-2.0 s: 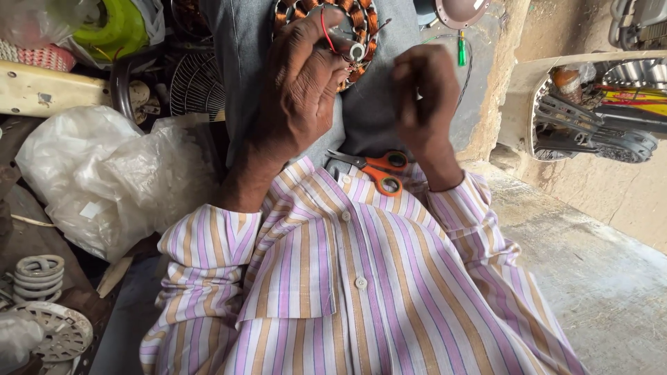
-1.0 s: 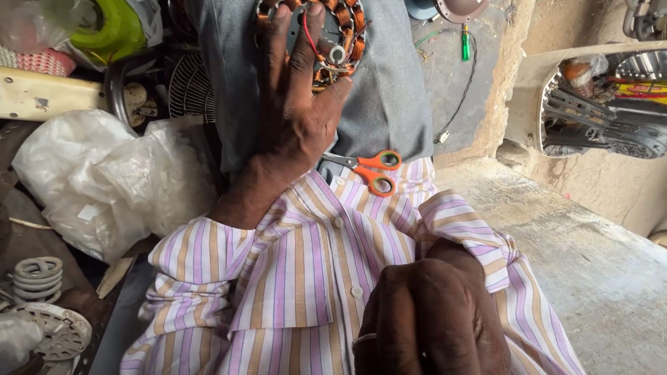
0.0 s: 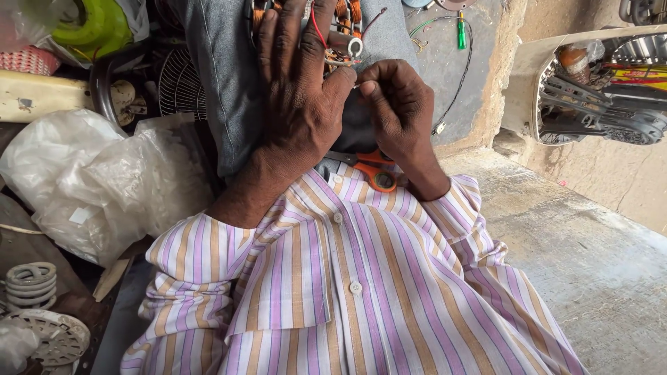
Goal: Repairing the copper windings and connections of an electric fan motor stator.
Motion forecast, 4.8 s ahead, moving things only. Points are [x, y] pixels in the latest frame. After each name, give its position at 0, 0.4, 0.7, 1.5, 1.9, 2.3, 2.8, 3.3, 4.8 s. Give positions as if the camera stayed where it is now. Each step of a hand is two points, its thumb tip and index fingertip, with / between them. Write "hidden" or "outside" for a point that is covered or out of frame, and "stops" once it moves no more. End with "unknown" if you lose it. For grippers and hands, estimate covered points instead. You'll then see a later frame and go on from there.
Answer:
thin white insulating sleeve: [356, 85] [367, 79] [369, 77] [366, 77] [363, 77] [361, 76] [361, 73] [356, 72] [356, 78]
left hand: [343, 77]/[338, 79] [341, 70]/[339, 71] [343, 71]/[338, 72] [336, 72]/[332, 75] [338, 74]/[337, 71] [339, 73]/[335, 74] [341, 74]/[341, 63] [333, 71]/[332, 67] [342, 73]/[336, 76]
right hand: [364, 84]/[365, 80] [384, 75]/[384, 72] [385, 75]/[386, 72] [379, 76]/[381, 73] [377, 77]/[377, 74] [368, 81]/[375, 76] [367, 77]/[374, 74] [362, 77]/[367, 72] [362, 81]/[362, 81]

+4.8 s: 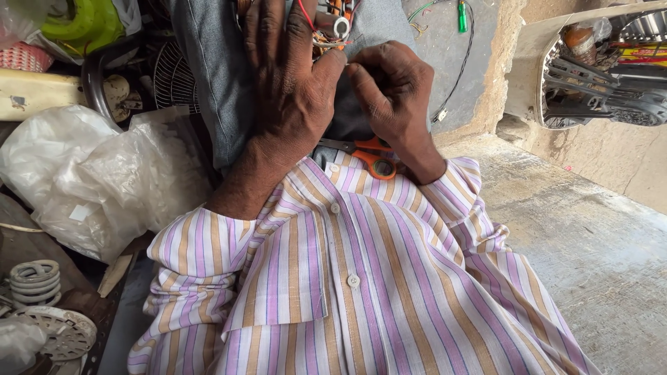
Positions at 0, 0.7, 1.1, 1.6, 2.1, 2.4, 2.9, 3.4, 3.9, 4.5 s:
copper-wound fan motor stator: [306, 10] [309, 14] [311, 14] [310, 13] [314, 15] [313, 16] [312, 21] [314, 17] stops
left hand: [334, 60]/[327, 63] [331, 57]/[328, 46] [327, 63]/[326, 56] [342, 62]/[338, 45] [332, 60]/[332, 58] [325, 62]/[322, 68] [332, 54]/[327, 58] [322, 61]/[325, 54] [330, 56]/[331, 39] [331, 55]/[335, 49]
right hand: [355, 67]/[355, 67] [357, 56]/[358, 55] [352, 64]/[350, 56] [359, 78]/[362, 54] [360, 65]/[358, 61] [370, 59]/[368, 62] [353, 57]/[348, 53] [352, 58]/[352, 49] [345, 62]/[345, 51] [354, 70]/[367, 26]

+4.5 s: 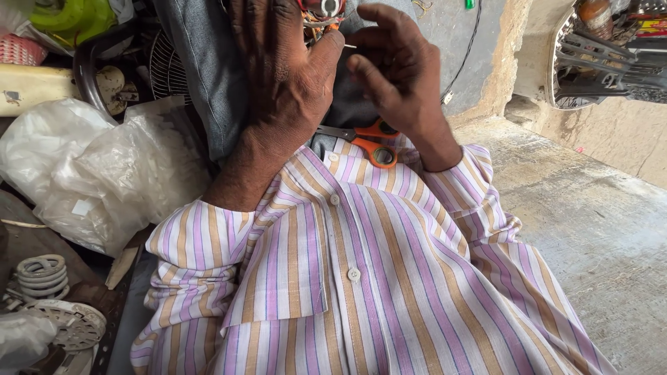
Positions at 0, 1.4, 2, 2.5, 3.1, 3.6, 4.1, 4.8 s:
left hand: [325, 43]/[329, 37] [329, 45]/[331, 36] [338, 50]/[336, 50] [337, 43]/[335, 41] [323, 45]/[321, 35] [323, 44]/[327, 11] [324, 46]/[328, 15] [324, 43]/[327, 35]
right hand: [349, 59]/[361, 11] [354, 49]/[356, 54] [365, 49]/[365, 55] [359, 52]/[351, 46] [358, 48]/[353, 42] [363, 44]/[363, 33] [351, 43]/[352, 35] [362, 45]/[361, 42]

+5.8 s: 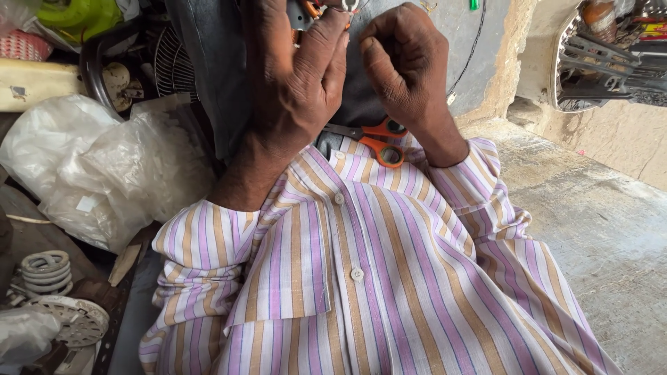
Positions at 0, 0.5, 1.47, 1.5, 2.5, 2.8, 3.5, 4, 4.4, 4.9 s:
copper-wound fan motor stator: [308, 6] [320, 9] [321, 5] [321, 5] outside outside outside outside outside outside
left hand: [346, 35]/[340, 12] [332, 40]/[340, 28] [334, 38]/[338, 43] [335, 37]/[339, 41] [334, 38]/[332, 38] [332, 40]/[331, 46] [332, 32]/[325, 46] [333, 33]/[326, 44] [330, 37]/[333, 34] [322, 37]/[324, 29]
right hand: [368, 41]/[368, 42] [361, 35]/[361, 31] [363, 21]/[362, 27] [365, 18]/[367, 28] [360, 47]/[365, 38] [355, 61]/[368, 18] [359, 43]/[358, 48] [368, 32]/[363, 51] [365, 48]/[366, 46] [359, 48]/[354, 42]

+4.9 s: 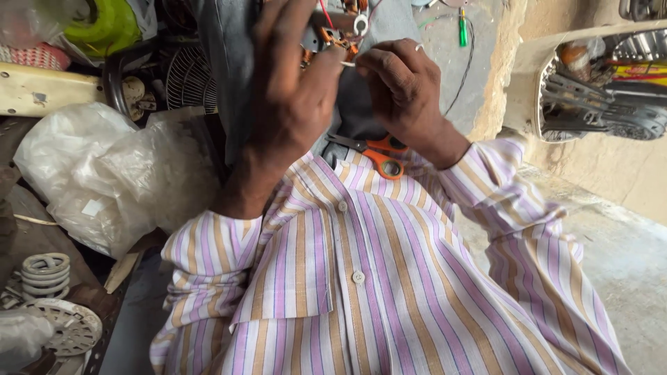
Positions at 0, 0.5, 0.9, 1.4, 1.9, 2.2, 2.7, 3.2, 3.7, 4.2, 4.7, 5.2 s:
copper-wound fan motor stator: [321, 18] [321, 13] [326, 18] [322, 16] [323, 19] [323, 19] [322, 19] [324, 18] [336, 22] stops
left hand: [333, 56]/[336, 50] [349, 65]/[352, 48] [338, 56]/[348, 49] [344, 59]/[351, 49] [341, 62]/[344, 51] [341, 60]/[354, 49] [347, 64]/[348, 52] [350, 66]/[353, 53] [342, 56]/[350, 54] [339, 61]/[350, 57] [343, 60]/[354, 60] [343, 64]/[351, 55]
right hand: [365, 68]/[361, 62] [361, 69]/[369, 64] [362, 77]/[377, 41] [351, 62]/[366, 63] [364, 74]/[381, 47] [360, 69]/[367, 61] [361, 81]/[372, 55] [365, 65]/[370, 64] [366, 76]/[364, 52] [359, 80]/[361, 63] [358, 76]/[365, 59] [361, 75]/[367, 62]

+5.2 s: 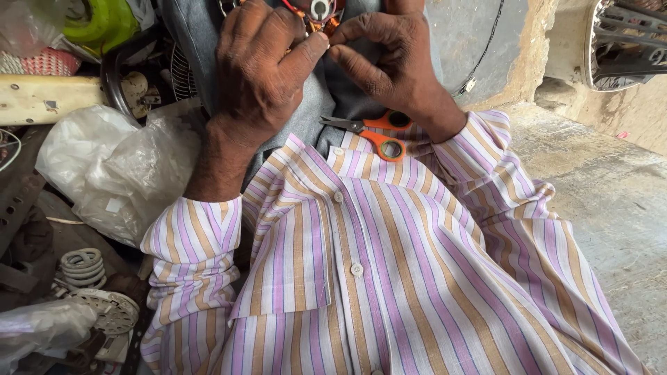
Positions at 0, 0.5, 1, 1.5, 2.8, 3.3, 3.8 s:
copper-wound fan motor stator: [296, 5] [297, 9] [289, 6] [292, 3] [301, 6] [304, 22] [304, 29]
left hand: [307, 48]/[314, 37] [314, 47]/[319, 39] [316, 53]/[320, 41] [316, 44]/[319, 34] [289, 17]/[289, 3] [289, 14]/outside [281, 17]/outside
right hand: [333, 56]/[338, 40] [335, 55]/[344, 43] [339, 52]/[347, 38] [333, 51]/[345, 32] [301, 30]/outside [307, 13]/[311, 16] [313, 28]/[311, 17]

